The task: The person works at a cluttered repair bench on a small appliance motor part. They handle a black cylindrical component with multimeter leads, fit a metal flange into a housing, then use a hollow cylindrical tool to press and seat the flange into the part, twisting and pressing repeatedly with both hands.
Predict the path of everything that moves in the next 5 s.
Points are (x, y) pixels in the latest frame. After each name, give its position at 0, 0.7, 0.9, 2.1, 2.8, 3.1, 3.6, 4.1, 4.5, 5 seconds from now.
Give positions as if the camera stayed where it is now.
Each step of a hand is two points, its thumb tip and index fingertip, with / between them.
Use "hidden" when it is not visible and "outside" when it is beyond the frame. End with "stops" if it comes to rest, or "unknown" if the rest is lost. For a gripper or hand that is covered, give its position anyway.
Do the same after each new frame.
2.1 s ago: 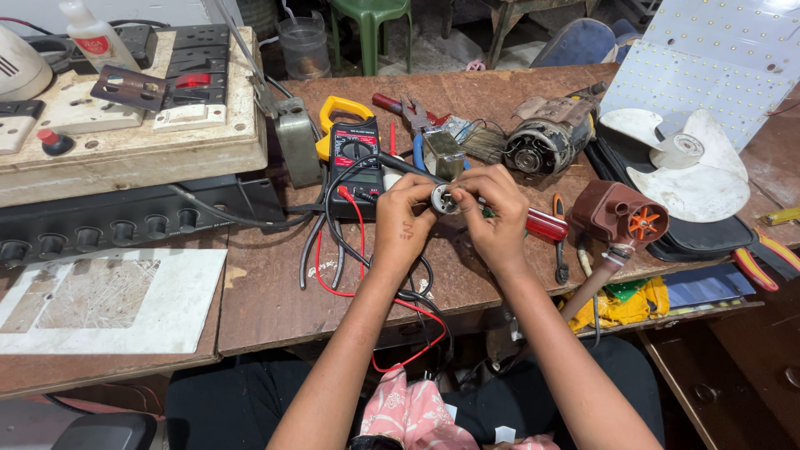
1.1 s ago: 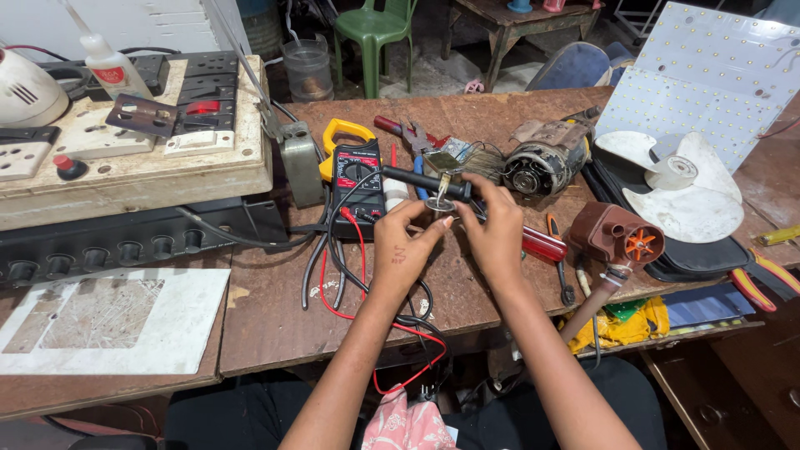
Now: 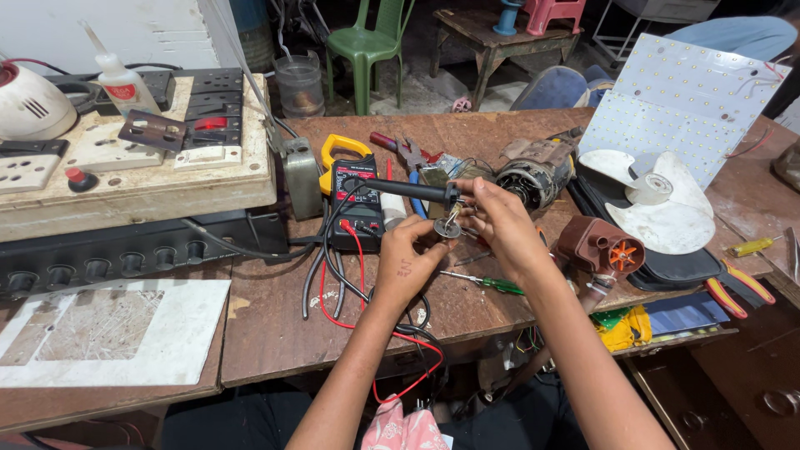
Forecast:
black soldering iron handle with cord: (412, 190) (409, 196) (421, 197) (464, 252) (467, 255) (470, 259) (468, 256) (465, 252) (469, 252) (473, 255)
metal tube with round flange: (446, 229) (439, 222) (461, 221) (582, 220) (565, 223) (546, 230) (543, 235) (578, 231) (544, 252) (529, 251)
left hand: (451, 246)/(447, 228) (436, 240)/(428, 221) (424, 225)/(409, 193) (455, 265)/(453, 248) (458, 269)/(457, 248) (461, 272)/(462, 255) (460, 270)/(460, 246) (459, 267)/(456, 239) (463, 267)/(459, 237) (468, 270)/(465, 241)
right hand: (479, 183)/(453, 187) (437, 231)/(449, 183) (444, 233)/(457, 185) (620, 217)/(664, 165) (594, 217)/(641, 166) (578, 223)/(607, 161) (550, 250)/(602, 166) (583, 240)/(578, 200) (535, 268)/(533, 234) (556, 276)/(525, 245)

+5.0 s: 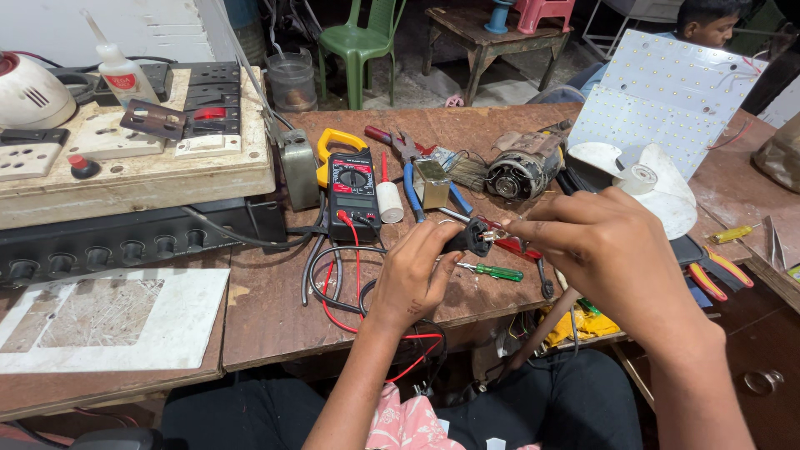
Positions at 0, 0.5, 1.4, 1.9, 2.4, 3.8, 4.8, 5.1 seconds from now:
metal tube with round flange: (519, 233) (504, 239) (498, 243) (521, 237) (500, 245) (518, 282) (522, 274) (522, 268)
right hand: (544, 255)/(514, 227) (518, 252)/(500, 223) (510, 259)/(503, 242) (512, 251)/(502, 215) (511, 245)/(499, 213) (509, 286)/(505, 268) (510, 279)/(508, 253) (505, 272)/(510, 246)

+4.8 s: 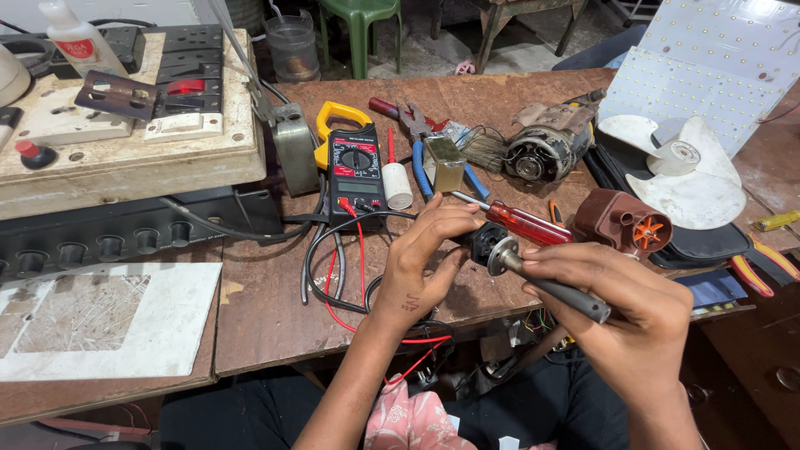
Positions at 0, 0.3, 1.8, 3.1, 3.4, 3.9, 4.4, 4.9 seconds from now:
black soldering iron handle with cord: (482, 241) (483, 240) (476, 238) (471, 242) (469, 243) (458, 246) (446, 245) (444, 247)
metal tube with round flange: (554, 284) (555, 278) (565, 223) (553, 225) (551, 227) (540, 226) (515, 227) (498, 222)
left hand: (463, 254)/(474, 225) (466, 253)/(475, 224) (473, 257)/(478, 221) (478, 256)/(484, 223) (475, 257)/(482, 222) (468, 262)/(476, 227) (449, 252)/(467, 235) (433, 253)/(456, 246)
right hand: (538, 287)/(539, 259) (533, 280)/(540, 251) (541, 228)/(555, 223) (527, 236)/(543, 222) (532, 243)/(546, 225) (521, 244)/(532, 223) (494, 244)/(505, 225) (481, 236)/(495, 218)

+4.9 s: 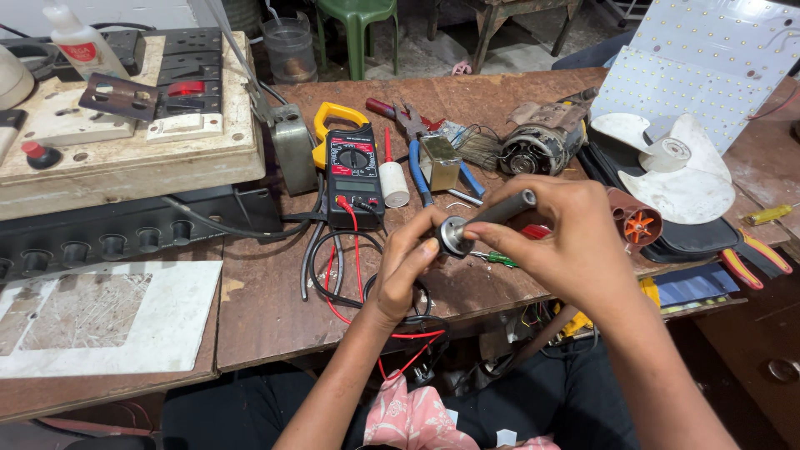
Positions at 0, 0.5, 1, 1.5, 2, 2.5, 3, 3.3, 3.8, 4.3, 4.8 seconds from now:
black soldering iron handle with cord: (440, 243) (411, 247) (403, 242) (395, 240) (400, 242) (404, 239) (406, 242) (412, 247) (418, 245) stops
metal tube with round flange: (491, 216) (433, 192) (414, 180) (398, 179) (401, 179) (404, 177) (408, 188) (418, 197) (429, 193) (434, 192) (438, 194)
small green-handled screwdriver: (495, 257) (495, 257) (495, 257) (495, 257) (489, 250) (487, 230) (479, 231) (481, 229) (473, 218) (483, 224) (489, 219)
tiny metal screw: hidden hidden hidden hidden hidden hidden hidden (463, 223) (434, 214) (435, 220) (433, 226)
left hand: (429, 247)/(451, 241) (404, 221)/(430, 216) (392, 207)/(424, 217) (388, 204)/(409, 221) (392, 203)/(418, 198) (391, 202)/(420, 203) (390, 210)/(425, 208) (398, 215)/(429, 215) (401, 222)/(434, 202) (398, 229)/(438, 203) (406, 228)/(433, 205)
right hand: (475, 230)/(489, 213) (419, 206)/(440, 194) (402, 206)/(426, 206) (471, 228)/(469, 206) (507, 265)/(495, 244) (504, 261)/(493, 249) (488, 252)/(482, 244) (477, 224)/(470, 215) (452, 212)/(445, 195) (449, 219)/(447, 201) (450, 224)/(459, 208)

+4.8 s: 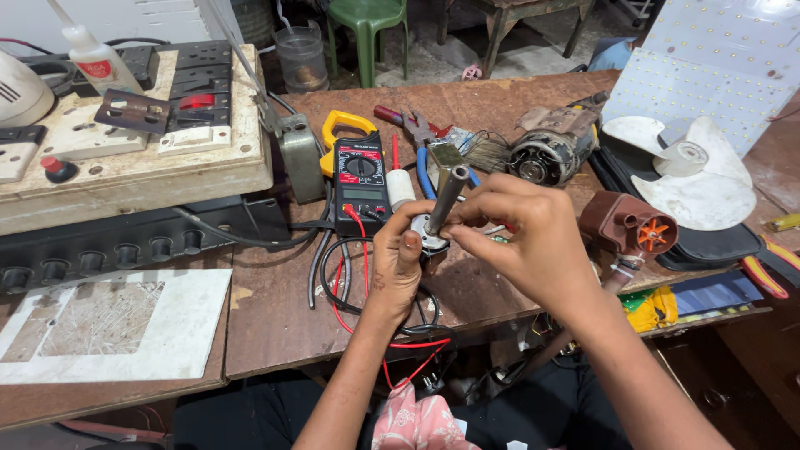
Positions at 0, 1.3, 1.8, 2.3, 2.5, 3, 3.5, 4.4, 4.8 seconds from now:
metal tube with round flange: (445, 202) (454, 189) (450, 186) (463, 191) (463, 195) (456, 197) (456, 207) (463, 209) (476, 209)
small green-handled screwdriver: (495, 233) hidden hidden hidden hidden hidden (508, 245) hidden hidden
tiny metal screw: (440, 235) (447, 227) (444, 222) (455, 225) (453, 229) (450, 235) (448, 241) (455, 237) (464, 234)
left hand: (412, 238)/(441, 213) (434, 242)/(438, 205) (439, 240)/(433, 204) (446, 239)/(442, 206) (453, 243)/(440, 206) (450, 247)/(433, 209) (451, 254)/(434, 217) (454, 262)/(431, 220) (454, 254)/(438, 219)

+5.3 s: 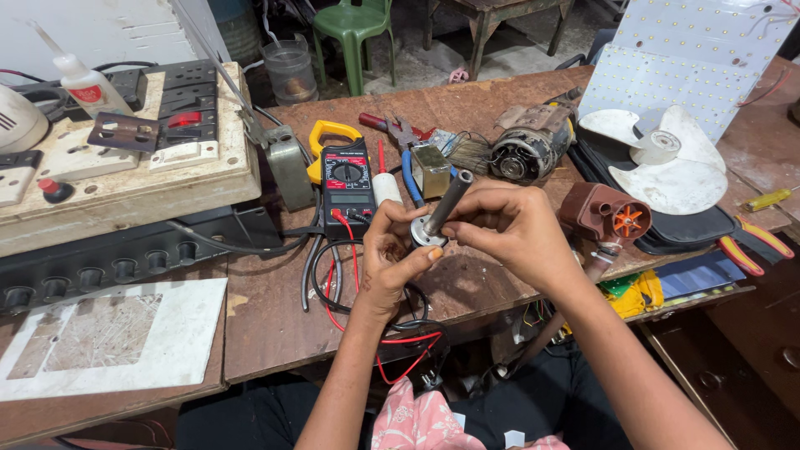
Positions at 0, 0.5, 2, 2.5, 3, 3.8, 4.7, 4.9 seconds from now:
metal tube with round flange: (448, 204) (448, 208) (425, 191) (427, 192) (431, 195) stops
small green-handled screwdriver: hidden hidden (495, 192) (469, 180) (464, 176) (468, 178) (474, 184) (482, 178)
left hand: (437, 252)/(417, 222) (437, 257)/(418, 220) (417, 237)/(405, 213) stops
right hand: (452, 230)/(445, 221) (450, 234)/(446, 225) (536, 185)/(515, 166) (504, 173)/(481, 157) (492, 172)/(462, 154) (497, 185)/(494, 156) (494, 206)/(486, 179) (489, 199)/(491, 177)

